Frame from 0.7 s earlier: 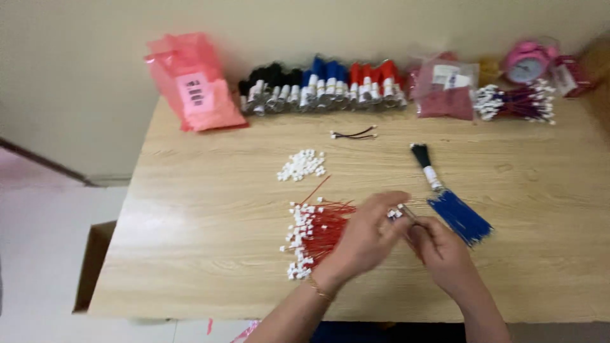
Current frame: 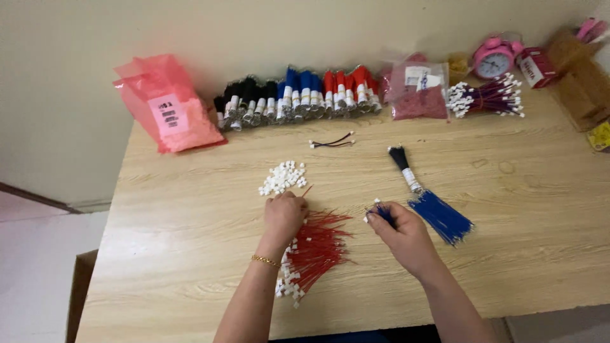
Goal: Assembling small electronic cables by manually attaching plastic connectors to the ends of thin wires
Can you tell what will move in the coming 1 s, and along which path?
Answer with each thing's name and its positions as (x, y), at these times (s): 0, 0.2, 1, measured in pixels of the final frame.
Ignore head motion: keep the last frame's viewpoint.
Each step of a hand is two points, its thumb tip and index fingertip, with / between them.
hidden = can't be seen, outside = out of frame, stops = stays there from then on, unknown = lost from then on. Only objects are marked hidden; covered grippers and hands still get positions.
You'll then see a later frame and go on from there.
bunch of blue and red wires with white connectors: (384, 215) (381, 216) (408, 228)
left hand: (307, 210)/(304, 209) (304, 210)/(302, 208) (386, 213)/(389, 208)
right hand: (372, 215)/(372, 214) (369, 215)/(368, 215) (402, 218)/(399, 211)

